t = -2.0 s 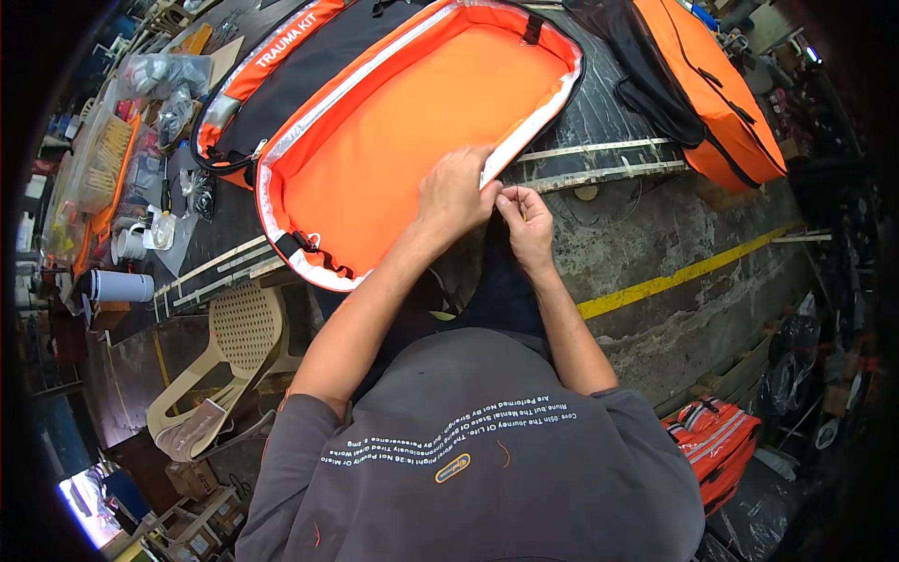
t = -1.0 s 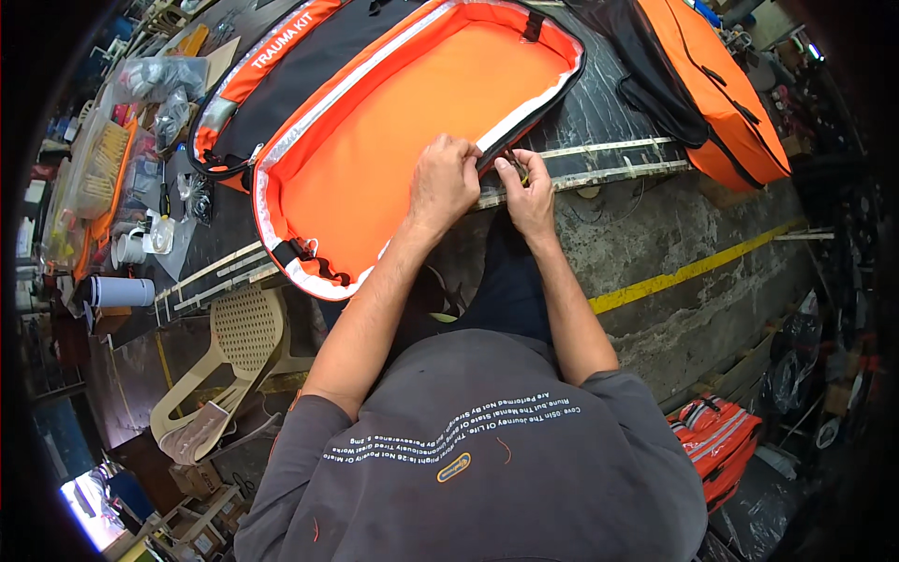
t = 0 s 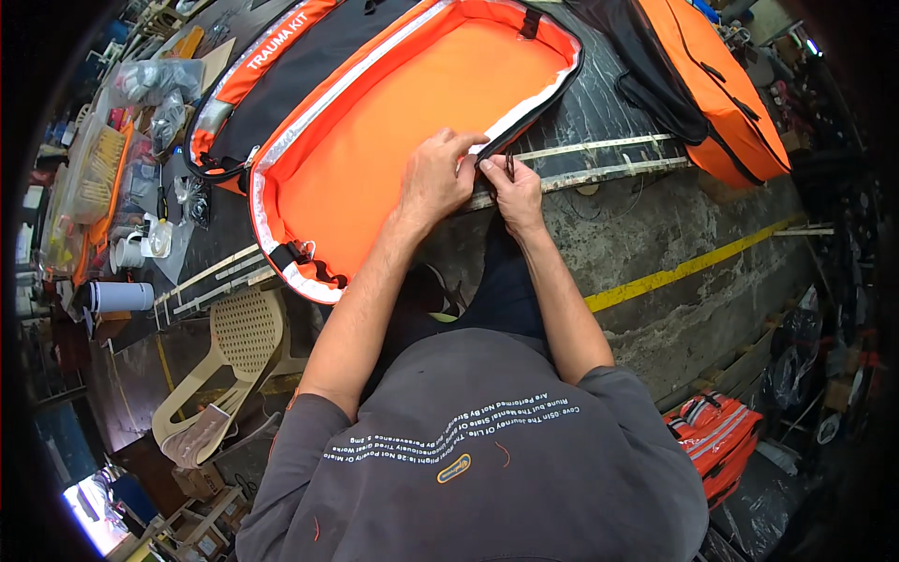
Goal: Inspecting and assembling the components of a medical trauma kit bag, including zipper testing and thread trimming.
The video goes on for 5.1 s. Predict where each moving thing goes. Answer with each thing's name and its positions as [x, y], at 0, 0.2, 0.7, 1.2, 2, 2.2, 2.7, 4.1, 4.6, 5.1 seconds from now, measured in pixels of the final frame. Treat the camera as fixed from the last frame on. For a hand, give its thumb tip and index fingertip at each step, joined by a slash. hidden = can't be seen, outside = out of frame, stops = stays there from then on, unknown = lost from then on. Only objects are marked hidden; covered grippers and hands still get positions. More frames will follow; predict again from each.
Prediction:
small metal thread snips: [510, 167] [509, 168] [514, 175] [509, 178] [502, 176] [534, 189] [457, 259] [454, 231] [463, 209] [459, 205]
left hand: [472, 158]/[481, 139] [480, 156]/[483, 146] [471, 153]/[468, 154] [480, 154]/[476, 156] [467, 144]/[467, 153] [366, 134]/[379, 167] [389, 300]/[372, 283] [416, 235]/[408, 231] [417, 237]/[415, 232] [419, 240]/[417, 232]
right hand: [482, 160]/[478, 161] [481, 159]/[477, 162] [500, 173]/[512, 167] [502, 176]/[513, 175] [496, 177]/[510, 173] [511, 187]/[531, 193] [427, 260]/[428, 256] [438, 230]/[445, 223] [442, 214]/[443, 206] [436, 214]/[432, 222]

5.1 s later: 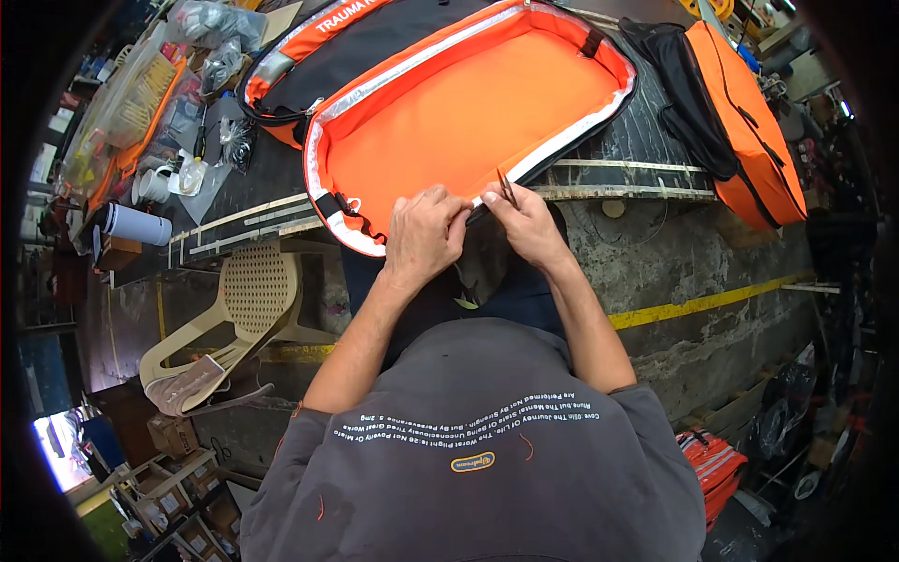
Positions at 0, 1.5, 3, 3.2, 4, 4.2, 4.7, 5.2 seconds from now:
small metal thread snips: [507, 190] [497, 243] [442, 223] [438, 212] [442, 236] [442, 237] [444, 237] [451, 247]
left hand: [464, 215]/[463, 208] [464, 246]/[460, 245] [388, 235]/[377, 231] [387, 232]/[377, 228] [406, 242]/[400, 232] [408, 242]/[401, 232] [408, 241]/[403, 230] [415, 248]/[408, 242]
right hand: [485, 194]/[478, 201] [490, 246]/[502, 238] [437, 228]/[452, 221] [427, 220]/[449, 211] [439, 246]/[448, 226] [438, 245]/[446, 226] [439, 246]/[447, 227] [443, 256]/[450, 236]

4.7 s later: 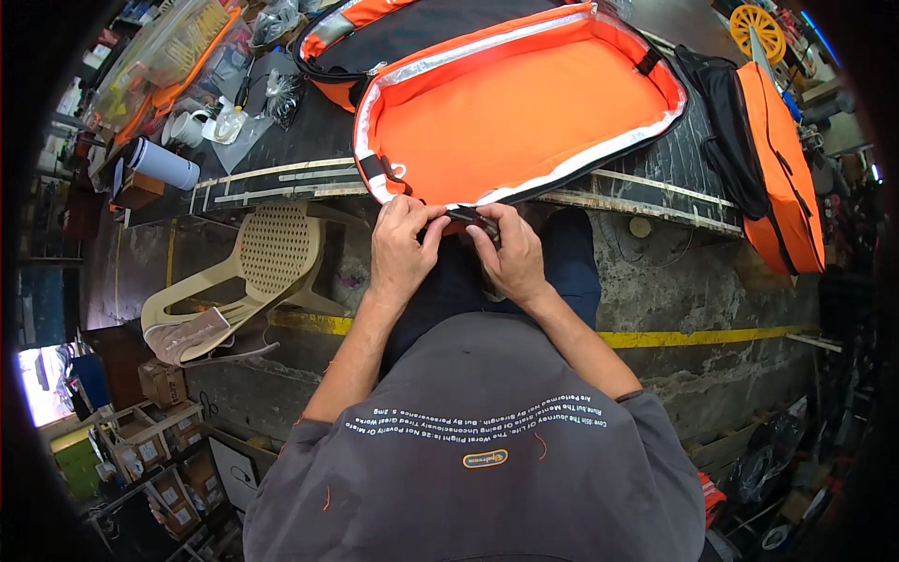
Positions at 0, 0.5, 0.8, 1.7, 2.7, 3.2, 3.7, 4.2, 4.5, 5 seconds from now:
small metal thread snips: [478, 221] [483, 232] [486, 232] [497, 243] [496, 247] hidden hidden hidden hidden [490, 203]
left hand: [441, 219]/[438, 207] [447, 227]/[442, 220] [449, 228]/[446, 219] [450, 231]/[446, 226] [457, 238]/[453, 235] [458, 237]/[453, 234] [458, 236]/[453, 234] [459, 237]/[454, 235] [458, 237]/[453, 236] [354, 198]/[373, 223]
right hand: [471, 229]/[482, 212] [473, 239]/[485, 221] [477, 238]/[489, 222] [483, 241]/[494, 234] [486, 248]/[495, 240] [484, 242]/[493, 238] [485, 240]/[493, 234] [485, 245]/[495, 238] [486, 245]/[495, 238] [472, 216]/[496, 206]

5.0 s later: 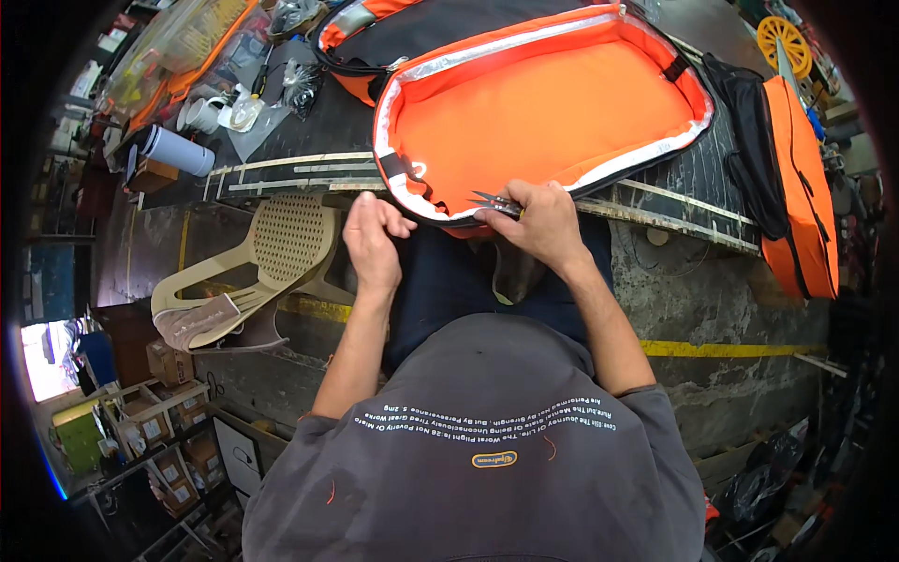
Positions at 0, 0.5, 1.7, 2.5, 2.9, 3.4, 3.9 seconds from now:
small metal thread snips: [499, 205] [511, 217] [494, 198] [433, 180] [433, 183] [426, 187] [424, 188]
left hand: [359, 195]/[378, 220] [375, 208]/[372, 193] [394, 176]/[394, 159] [396, 166]/[391, 163] stops
right hand: [480, 217]/[505, 208] [490, 228]/[521, 224] [476, 210]/[498, 195] [418, 189]/[430, 179] [416, 190]/[429, 182] [412, 191]/[425, 184] [411, 195]/[425, 189]

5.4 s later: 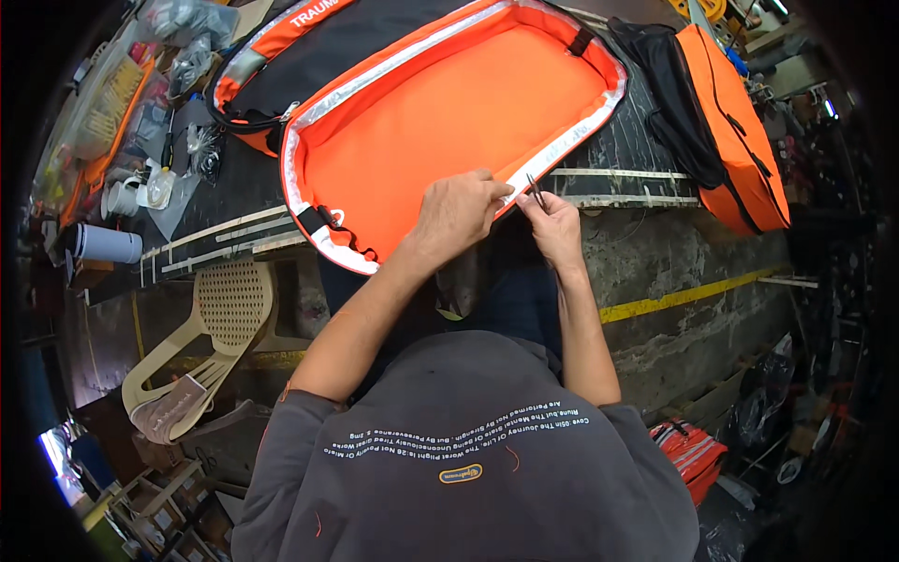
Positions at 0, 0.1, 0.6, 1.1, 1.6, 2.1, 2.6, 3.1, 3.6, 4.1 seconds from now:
open orange trauma kit bag: [428, 112] [433, 111] [433, 108] [437, 104] [445, 108] [438, 117] [445, 123] [442, 127] stops
small metal thread snips: [537, 194] [540, 197] [537, 208] [537, 216] [591, 200] [588, 189] [581, 208] [591, 218] stops
left hand: [495, 202]/[503, 189] [498, 201]/[502, 191] [491, 197]/[494, 182] [460, 167]/[461, 196] [475, 267]/[479, 254] [522, 203]/[523, 194] [553, 195]/[555, 188] [553, 199]/[551, 191] [557, 200]/[555, 191] [559, 203]/[557, 195]
right hand: [518, 194]/[517, 207] [519, 196]/[518, 209] [520, 203]/[515, 215] [520, 210]/[515, 222] [571, 178]/[564, 193] [571, 178]/[566, 194] [565, 201]/[558, 206] [579, 211]/[588, 207] stops

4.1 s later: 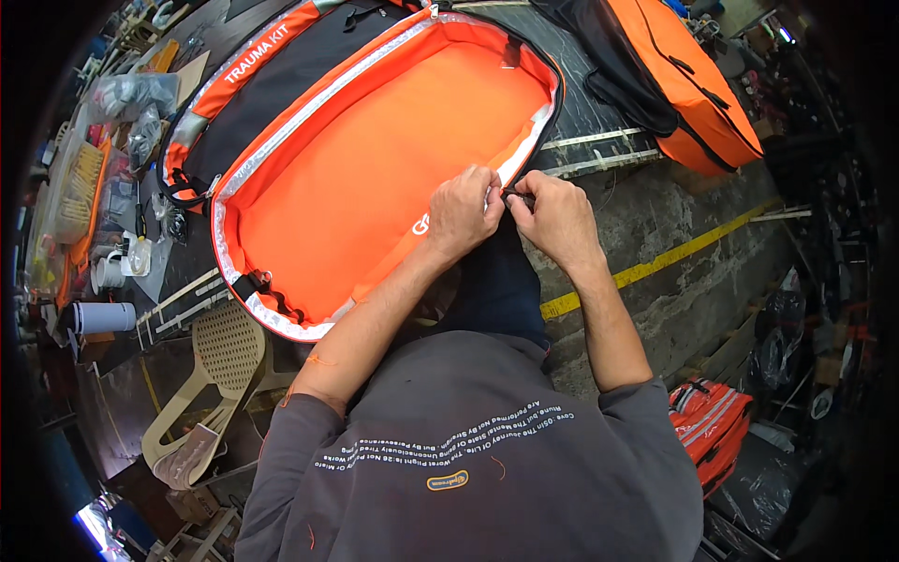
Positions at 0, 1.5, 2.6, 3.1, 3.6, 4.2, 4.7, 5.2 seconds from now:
open orange trauma kit bag: [360, 149] [362, 152] [347, 155] [322, 161] [313, 157] [322, 182] [319, 193] [340, 150]
small metal thread snips: [521, 197] [516, 198] [536, 140] [499, 128] [503, 117] [550, 92] [550, 84] [568, 108]
left hand: [494, 190]/[489, 183] [496, 195]/[494, 188] [322, 290]/[322, 289] [250, 218]/[248, 200] [277, 165]/[266, 159] [234, 341]/[211, 343] [215, 345]/[200, 332] [162, 179]/[150, 163]
right hand: [513, 197]/[525, 193] [513, 201]/[524, 196] [527, 155]/[529, 136] [476, 142]/[490, 147] [486, 129]/[503, 136] [518, 92]/[526, 106] [527, 82]/[530, 79] [544, 102]/[545, 108]

